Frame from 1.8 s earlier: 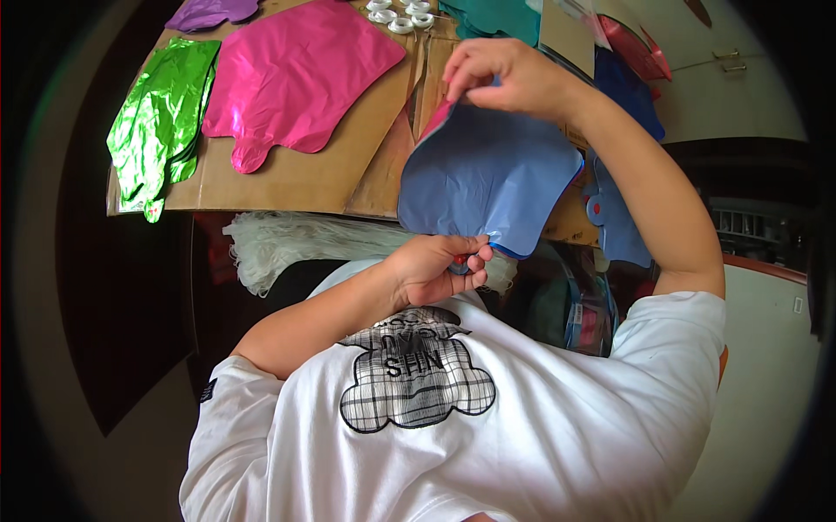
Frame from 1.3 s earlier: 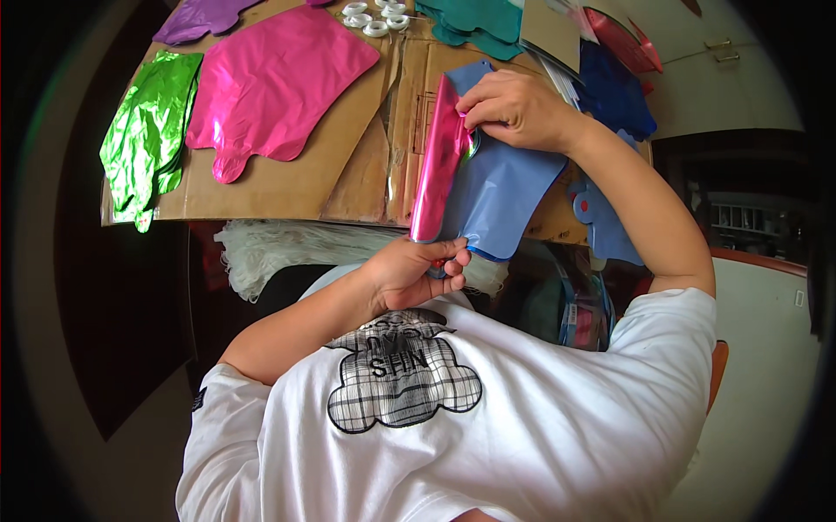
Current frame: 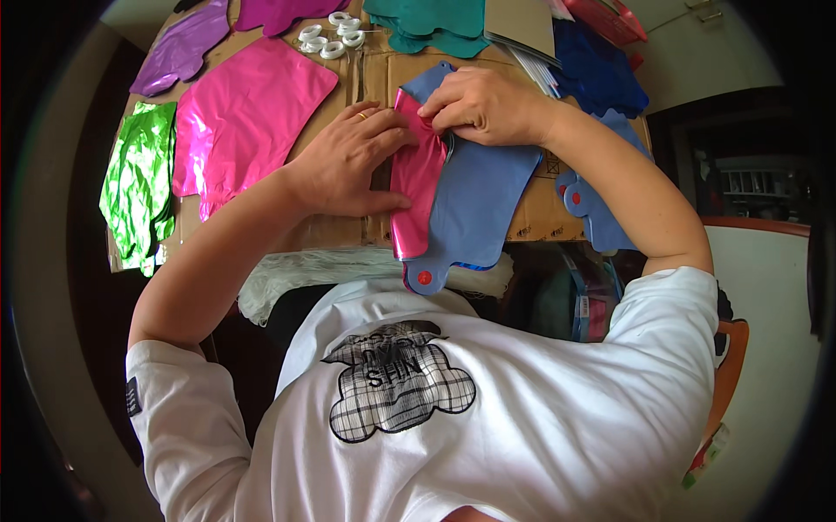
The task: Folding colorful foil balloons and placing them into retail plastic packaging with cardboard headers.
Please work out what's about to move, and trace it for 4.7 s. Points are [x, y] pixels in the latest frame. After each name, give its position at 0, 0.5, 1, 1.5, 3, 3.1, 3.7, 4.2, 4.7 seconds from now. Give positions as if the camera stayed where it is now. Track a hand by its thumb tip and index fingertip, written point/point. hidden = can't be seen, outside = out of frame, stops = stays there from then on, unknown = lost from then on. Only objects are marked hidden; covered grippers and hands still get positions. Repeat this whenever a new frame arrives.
stack of pink and blue foil balloons: [457, 180] [465, 177] [460, 177] [465, 168] [436, 168] stops
left hand: [403, 199]/[417, 138] [407, 215]/[420, 140] [399, 210]/[418, 136] [417, 205]/[420, 132] [425, 209]/[421, 109] [423, 210]/[425, 111] [423, 208]/[432, 123] [421, 207]/[425, 135] [428, 199]/[424, 136]
right hand: [456, 129]/[444, 127] [511, 260]/[511, 278] [519, 146]/[517, 157] [529, 126]/[533, 138] [434, 157]/[426, 136] [434, 157]/[426, 136] [433, 154]/[437, 121] [434, 153]/[438, 111] [452, 167]/[456, 110]

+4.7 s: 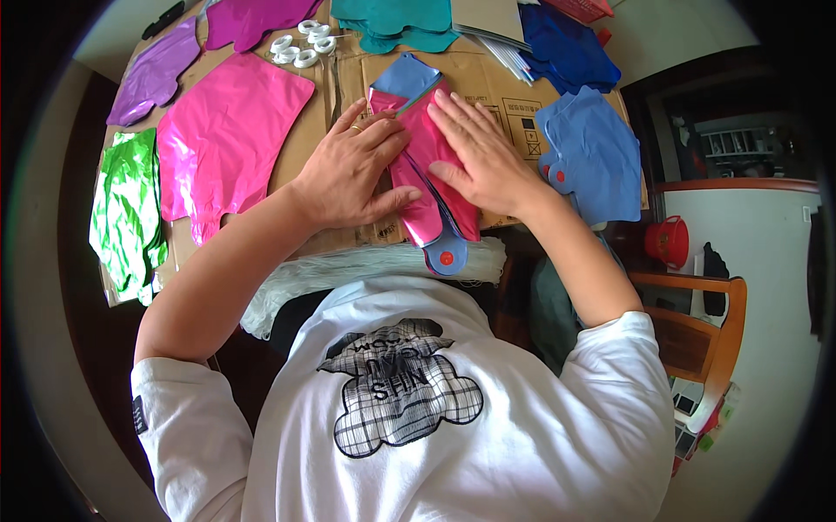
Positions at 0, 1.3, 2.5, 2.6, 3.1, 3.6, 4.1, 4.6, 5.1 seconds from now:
stack of pink and blue foil balloons: [423, 159] [422, 162] [427, 161] [427, 160] [428, 162] [436, 149] [423, 142] [424, 147] [430, 138]
left hand: [417, 194]/[406, 133] [423, 208]/[412, 137] [424, 207]/[412, 131] [425, 206]/[412, 130] [423, 184]/[412, 125] [364, 106]/[372, 97] [403, 144]/[416, 137] [403, 135]/[416, 129] [393, 135]/[411, 124]

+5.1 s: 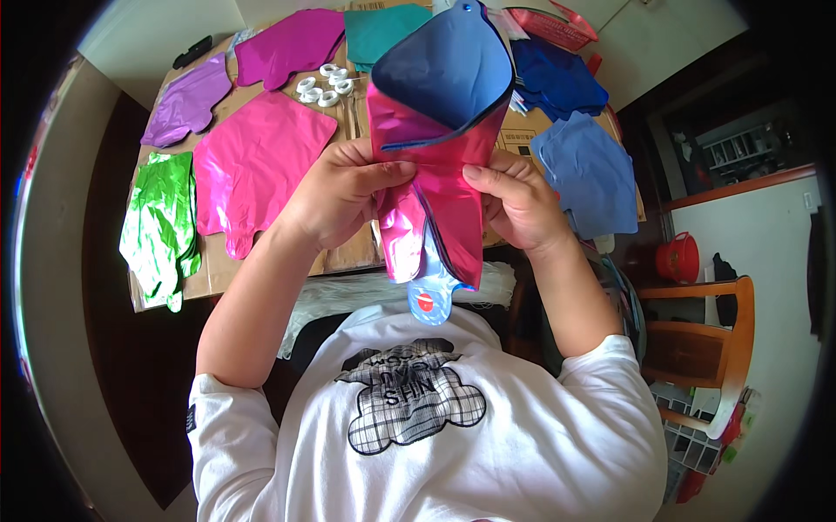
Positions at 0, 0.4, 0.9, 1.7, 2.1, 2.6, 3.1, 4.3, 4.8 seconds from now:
stack of pink and blue foil balloons: [436, 163] [440, 219] [450, 205] [426, 195] [452, 162] [436, 172] [439, 175] [442, 220] [443, 240]
left hand: [407, 161]/[421, 153] [395, 162]/[418, 148] [428, 204]/[444, 190] [408, 188]/[425, 176] [365, 177]/[386, 166] [406, 192]/[393, 157] [455, 225]/[439, 165] [409, 203]/[414, 215] [404, 211]/[417, 208]
right hand: [471, 165]/[454, 169] [482, 166]/[465, 162] [502, 159]/[477, 165] [469, 211]/[453, 193] [485, 169]/[475, 165] [457, 164]/[456, 166] [452, 165]/[451, 168] [484, 199]/[472, 205] [483, 213]/[478, 228]

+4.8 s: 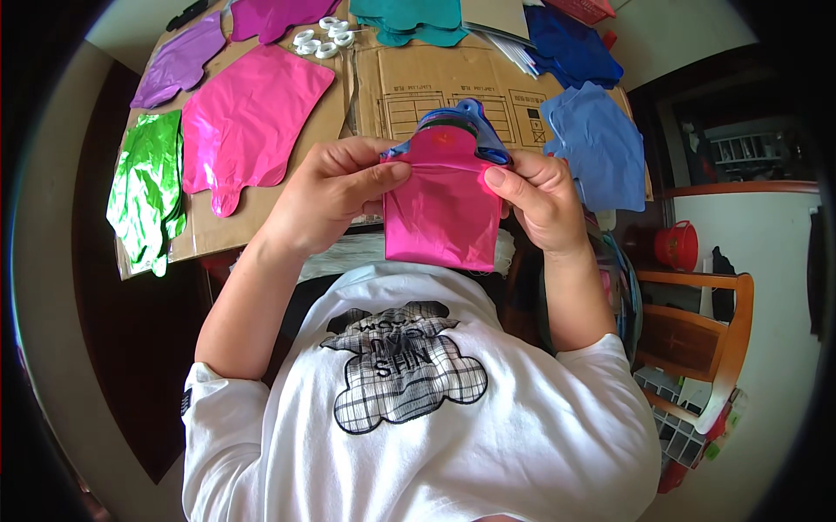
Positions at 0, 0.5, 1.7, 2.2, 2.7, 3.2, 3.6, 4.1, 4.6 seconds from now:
stack of pink and blue foil balloons: [443, 196] [441, 219] [447, 191] [439, 146] [469, 131] [604, 86] [608, 93] [556, 101] [451, 185]
cardboard header card with barcode: [494, 14] [494, 14] [494, 14] [494, 14] [494, 14] [494, 5] [502, 2] [449, 134] [431, 185]
left hand: [402, 162]/[416, 160] [389, 172]/[413, 154] [407, 150]/[412, 143] [402, 154]/[418, 160] [424, 138]/[440, 142] [464, 27]/[466, 23] [476, 18]/[474, 15] [391, 204]/[405, 187] [387, 265]/[376, 253]
right hand: [489, 170]/[482, 186] [493, 184]/[471, 166] [481, 177]/[468, 140] [453, 172]/[449, 171] [477, 148]/[464, 131] [612, 98]/[608, 84] [614, 104]/[610, 89] [569, 116]/[561, 99] [460, 197]/[456, 201]

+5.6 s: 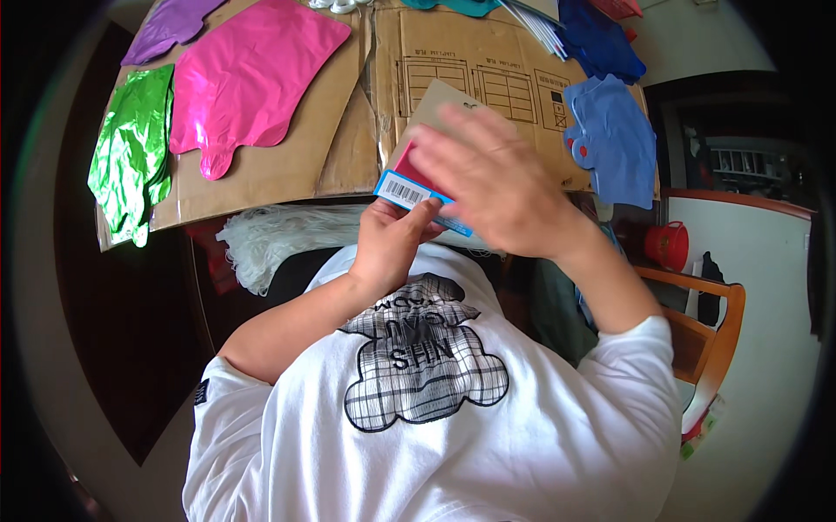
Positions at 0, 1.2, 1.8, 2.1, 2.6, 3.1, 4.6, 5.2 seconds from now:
stack of pink and blue foil balloons: [413, 164] [434, 171] [438, 180] [437, 187] [427, 195] [423, 179] [423, 201] [423, 197]
cardboard header card with barcode: [431, 150] [430, 163] [443, 162] [431, 167] [426, 173] [421, 165] [441, 172] [440, 166]
small white ribbon roll: outside outside outside [460, 140] hidden hidden hidden hidden
left hand: [431, 199]/[437, 194] [428, 199]/[435, 194] [421, 210]/[430, 200] [420, 213]/[430, 207] [414, 217]/[424, 216] [412, 207]/[420, 209] [405, 229]/[408, 231] [407, 222]/[409, 229]
right hand: [446, 214]/[421, 150] [438, 126]/[414, 102] outside [471, 141]/[466, 137] [445, 189]/[431, 191] [433, 185]/[425, 186] outside outside

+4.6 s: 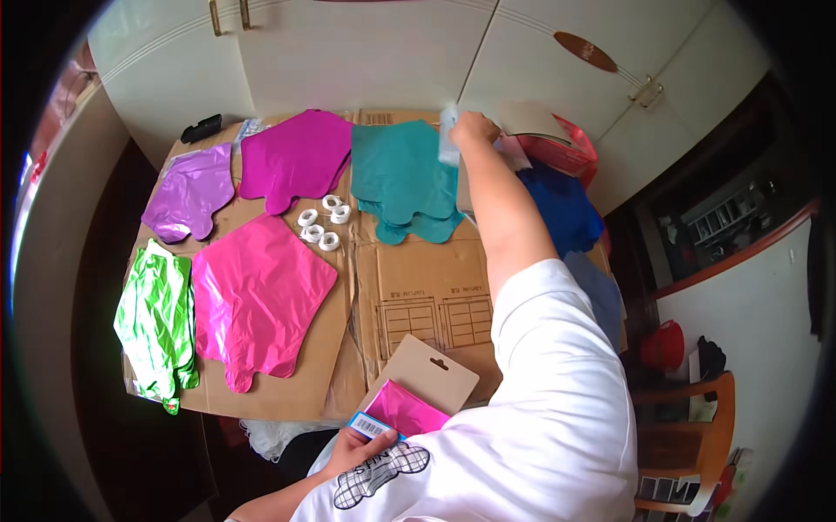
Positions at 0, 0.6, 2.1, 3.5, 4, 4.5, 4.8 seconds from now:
stack of pink and blue foil balloons: [406, 411] [406, 408] [410, 423] [451, 422] [454, 415] [455, 410] [448, 411]
cardboard header card with barcode: [418, 391] [417, 388] [414, 411] [441, 416] [448, 406] stops
clear plastic packaging bag: [457, 133] [464, 138] hidden [424, 353] [432, 353] stops
left hand: [393, 434]/[396, 434] [393, 429]/[396, 433] [397, 442]/[406, 441] [407, 360]/[401, 356] [400, 356]/[395, 359] [393, 370]/[391, 369] [394, 378]/[394, 375]
right hand: [456, 126]/[467, 123] [453, 120]/[456, 118] [447, 449]/[428, 451] [473, 421]/[461, 420] [472, 413]/[468, 415] [478, 411]/[469, 410] [467, 413]/[458, 410]

